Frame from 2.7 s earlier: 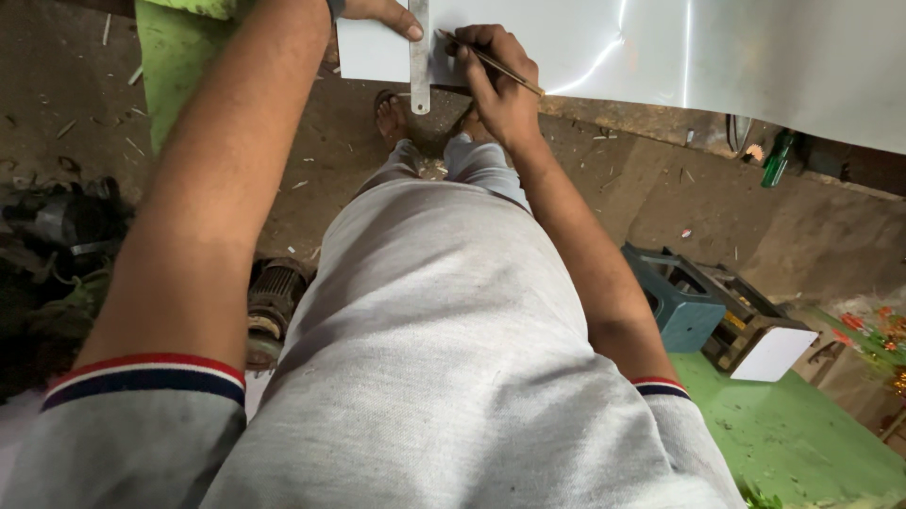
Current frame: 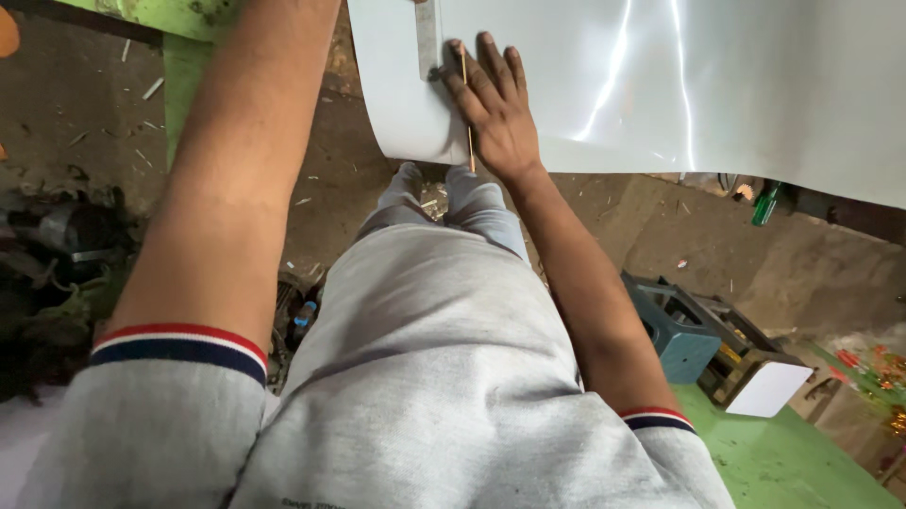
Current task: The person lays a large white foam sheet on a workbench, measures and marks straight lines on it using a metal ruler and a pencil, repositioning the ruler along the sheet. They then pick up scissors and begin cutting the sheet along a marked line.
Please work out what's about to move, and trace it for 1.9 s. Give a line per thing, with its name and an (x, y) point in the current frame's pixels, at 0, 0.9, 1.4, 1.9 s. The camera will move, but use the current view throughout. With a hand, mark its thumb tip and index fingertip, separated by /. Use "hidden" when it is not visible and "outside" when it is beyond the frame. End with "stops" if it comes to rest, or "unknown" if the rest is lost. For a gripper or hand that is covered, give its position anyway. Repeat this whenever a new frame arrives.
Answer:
large white sheet: (630, 85) (656, 60) (651, 60) (653, 52)
right hand: (466, 100)/(446, 67) (458, 111)/(439, 86) stops

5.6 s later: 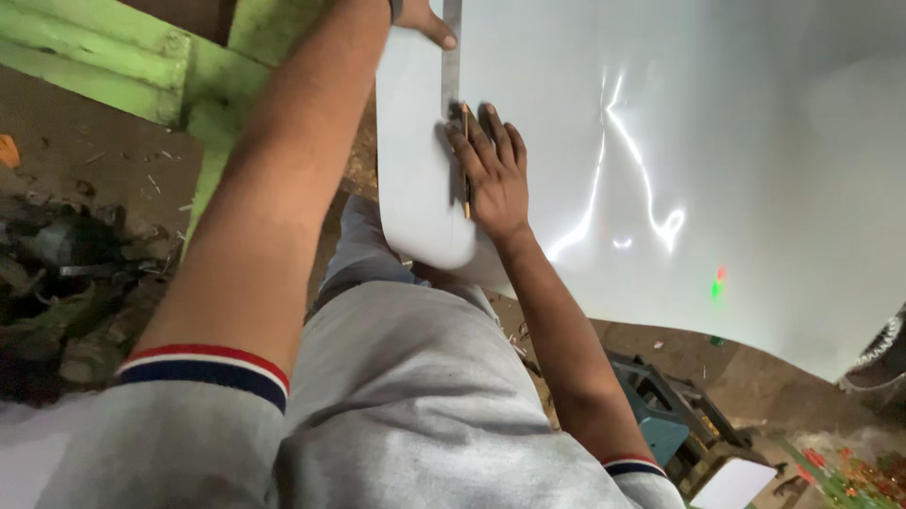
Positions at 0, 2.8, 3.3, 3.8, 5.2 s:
metal ruler: (452, 54) (458, 62) (453, 15) outside outside
pencil: (466, 161) hidden (541, 158) (533, 176) (525, 196)
left hand: (450, 48)/(415, 2) (454, 39)/(429, 18) unknown

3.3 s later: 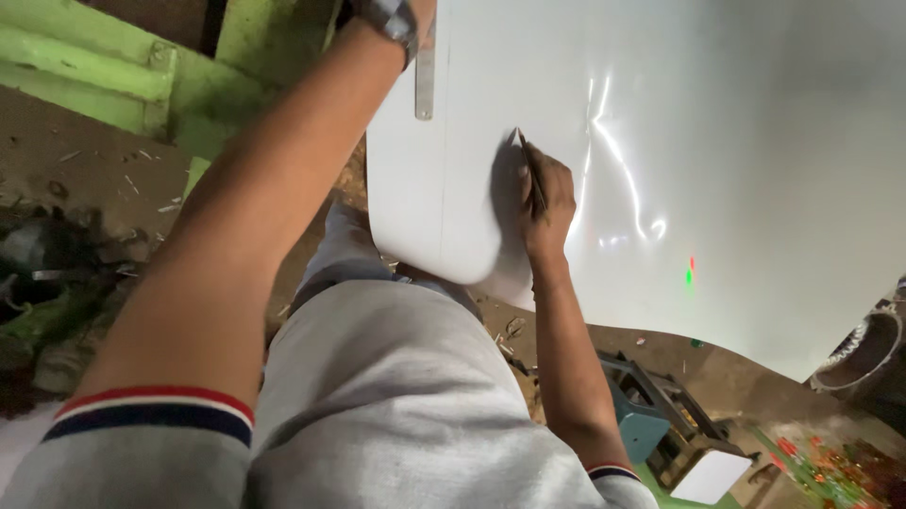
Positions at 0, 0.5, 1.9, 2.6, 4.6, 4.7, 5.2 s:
metal ruler: (443, 23) outside outside outside hidden outside (441, 48)
pencil: (532, 171) (525, 188) (517, 209) (516, 201) hidden hidden (539, 196)
right hand: (525, 160)/(530, 142) (521, 181)/(526, 158) (511, 200)/(512, 172) (509, 192)/(508, 165) outside (574, 94)/(573, 94) (526, 179)/(524, 169)

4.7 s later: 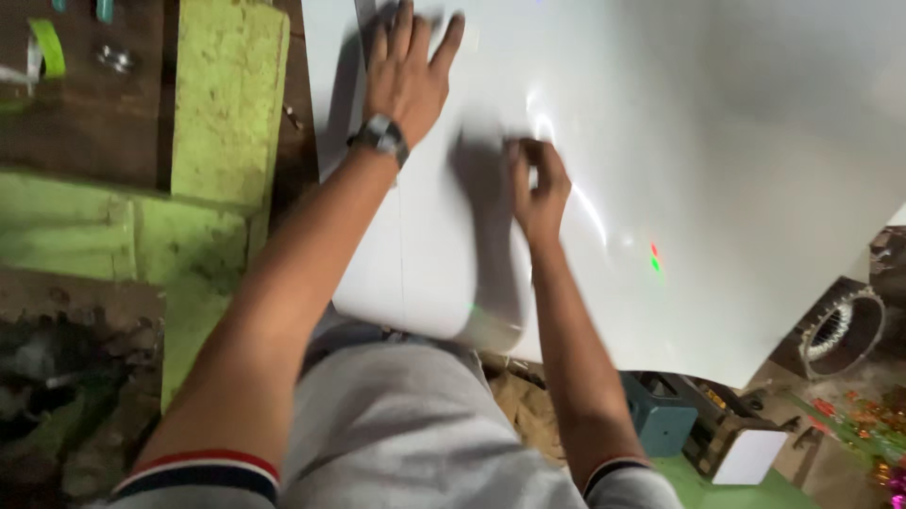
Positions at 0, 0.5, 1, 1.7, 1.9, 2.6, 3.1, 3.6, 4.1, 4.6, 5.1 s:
large white sheet: (609, 170) (609, 170) (609, 170) (609, 170) (609, 170) (609, 170) (609, 170) (585, 196) (584, 187) (576, 194) (571, 198)
metal ruler: (367, 31) (367, 170) stops
pencil: hidden (503, 249) (509, 242) (509, 242) (507, 242) (507, 172) (516, 196) (499, 280) (485, 246) (495, 289) (493, 270)
small off-white strip: (442, 156) (442, 156) (442, 156) (442, 156) (442, 156) (460, 161) hidden hidden hidden hidden hidden
left hand: (439, 69)/(457, 22) (426, 145)/(430, 105) (429, 181)/(422, 147) (433, 179)/(429, 139) (434, 178)/(429, 138) (442, 175)/(457, 127) (435, 167)/(456, 126) (441, 125)/(455, 86) (386, 245)/(385, 209) (408, 295)/(421, 270) (400, 269)/(413, 240)
right hand: (516, 150)/(516, 149) (487, 237)/(484, 225) (492, 225)/(485, 214) (489, 227)/(484, 216) (489, 226)/(484, 214) (488, 159)/(486, 148) (490, 185)/(487, 179) (486, 269)/(485, 252) (477, 238)/(483, 217) (486, 275)/(488, 254) (484, 259)/(489, 235)

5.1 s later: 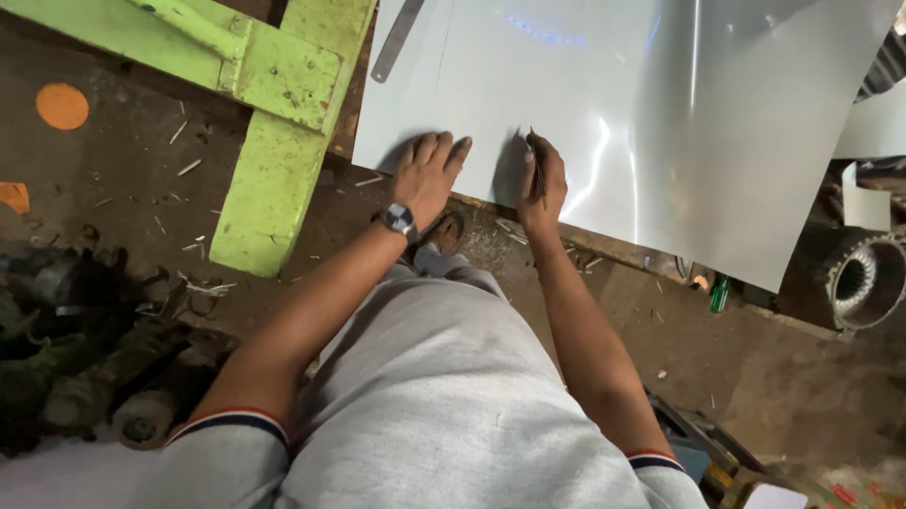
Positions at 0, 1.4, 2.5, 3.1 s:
large white sheet: (616, 106) (599, 141) stops
pencil: (538, 170) (549, 182) (534, 189) (488, 202)
left hand: (450, 168)/(467, 137) (456, 196)/(470, 160) (459, 182)/(479, 154) (452, 151)/(465, 126)
right hand: (531, 154)/(537, 137) (539, 165)/(541, 153) (507, 175)/(506, 169) (482, 194)/(478, 170)

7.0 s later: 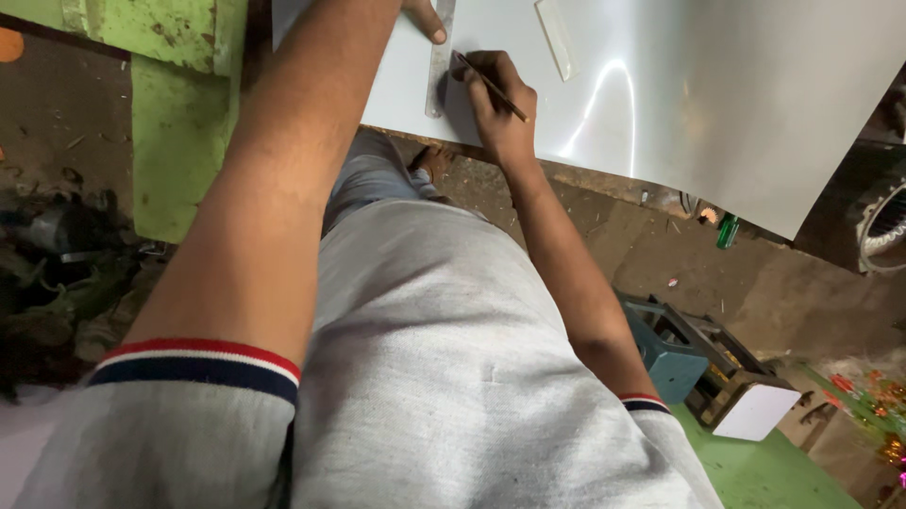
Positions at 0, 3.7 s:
pencil: (491, 86) (508, 96)
right hand: (473, 72)/(472, 58) (499, 83)/(501, 56)

